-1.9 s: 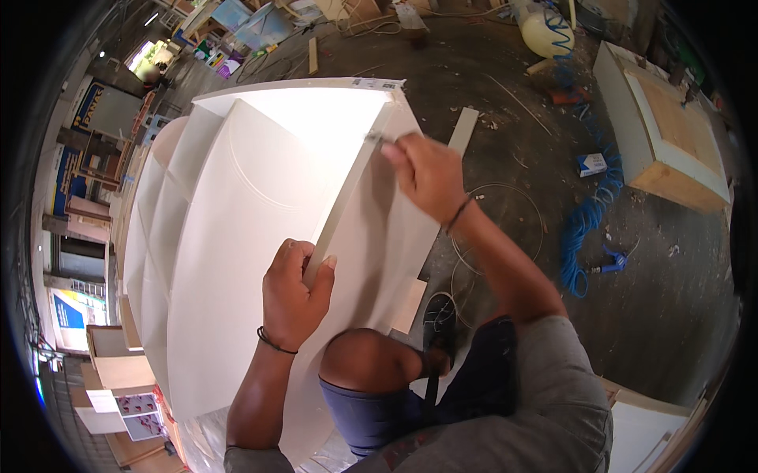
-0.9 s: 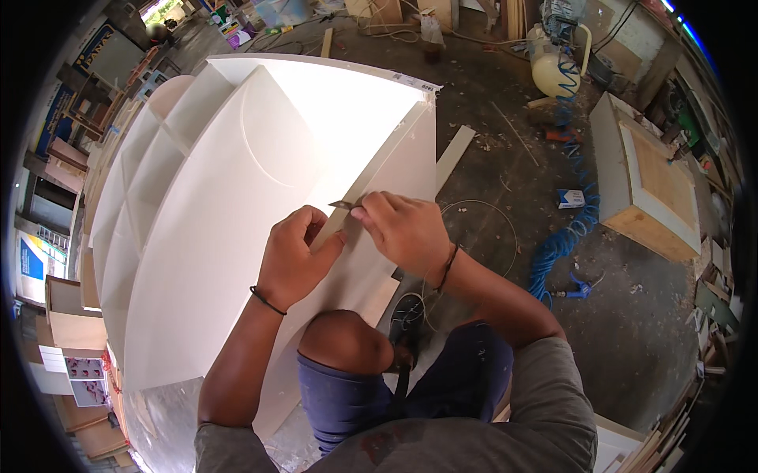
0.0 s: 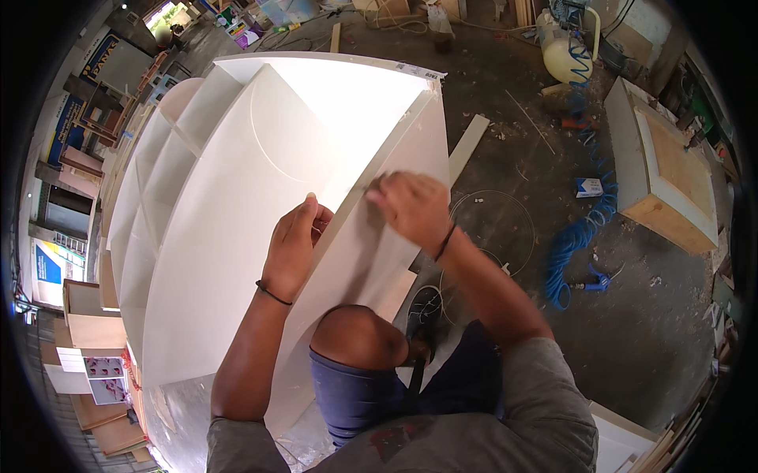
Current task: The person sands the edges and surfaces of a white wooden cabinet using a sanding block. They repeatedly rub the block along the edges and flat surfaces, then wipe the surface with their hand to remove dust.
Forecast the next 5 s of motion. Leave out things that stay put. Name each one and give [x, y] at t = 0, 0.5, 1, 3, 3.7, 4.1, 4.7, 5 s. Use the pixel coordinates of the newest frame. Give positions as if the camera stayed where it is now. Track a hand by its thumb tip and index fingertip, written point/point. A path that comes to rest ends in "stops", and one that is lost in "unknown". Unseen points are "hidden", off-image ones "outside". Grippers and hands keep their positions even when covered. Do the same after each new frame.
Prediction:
small flat metal scraper blade: [371, 187] [409, 127] [431, 111] [523, 180] [538, 254] [532, 242] [472, 192] [467, 167]
left hand: [309, 195]/[331, 227] [309, 195]/[330, 226] [314, 193]/[334, 224] [368, 196]/[355, 175] [386, 158]/[379, 155] [275, 334]/[271, 331] [267, 366]/[260, 357] [266, 368]/[262, 354]
right hand: [373, 190]/[387, 185] [409, 137]/[419, 141] [421, 127]/[431, 135] [522, 174]/[509, 180] [536, 264]/[531, 262] [531, 255]/[532, 243] [470, 206]/[469, 201] [461, 175]/[459, 160]

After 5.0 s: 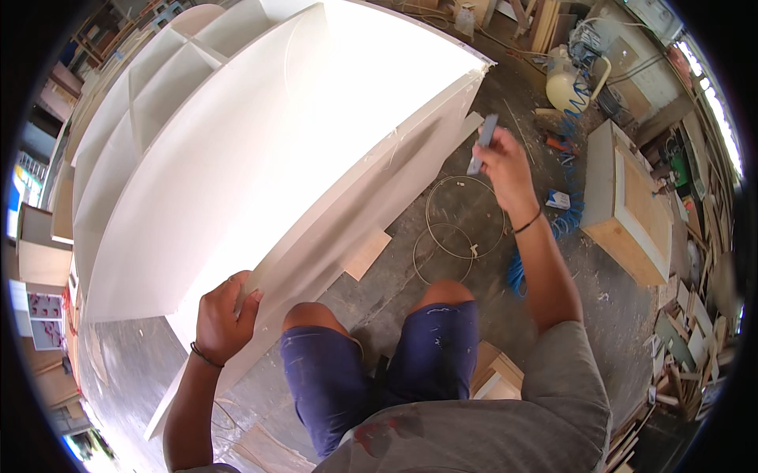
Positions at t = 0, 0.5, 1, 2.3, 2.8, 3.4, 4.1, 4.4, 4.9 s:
small flat metal scraper blade: [483, 142] [400, 125] [467, 95] [243, 316] [355, 146] [445, 95] [448, 94] [374, 149] [267, 253]
left hand: [256, 291]/[253, 277] [237, 264]/[255, 267] [244, 321]/[240, 301] [223, 336]/[227, 300] [226, 335]/[230, 302] [230, 336]/[230, 302] [227, 334]/[229, 302] stops
right hand: [477, 146]/[477, 135] [409, 146]/[395, 121] [459, 122]/[448, 96] [263, 300]/[249, 278] [368, 180]/[357, 152] [439, 124]/[433, 99] [444, 122]/[443, 98] [391, 169]/[384, 145] [298, 245]/[281, 235]

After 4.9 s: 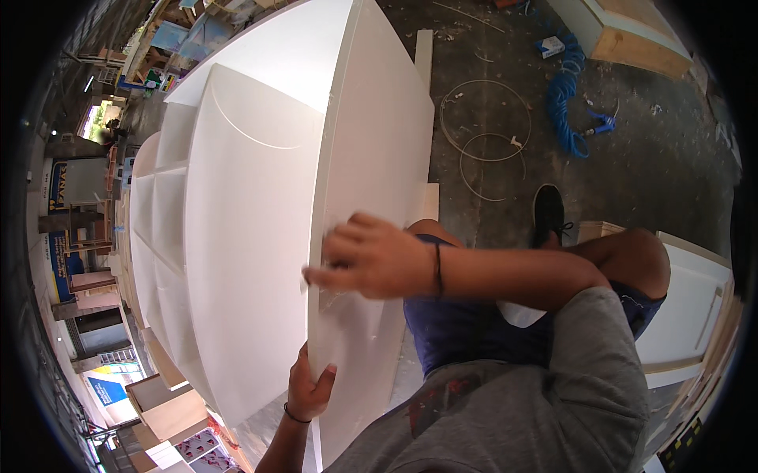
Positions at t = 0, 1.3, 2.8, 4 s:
small flat metal scraper blade: [309, 276] [344, 70] [337, 84] [326, 131]
left hand: [330, 365]/[317, 338] [333, 361]/[324, 334] [325, 360]/[322, 330] [301, 331]/[335, 314]
right hand: [332, 251]/[309, 253] [373, 103]/[342, 83] [364, 129]/[331, 111] [359, 162]/[320, 138]

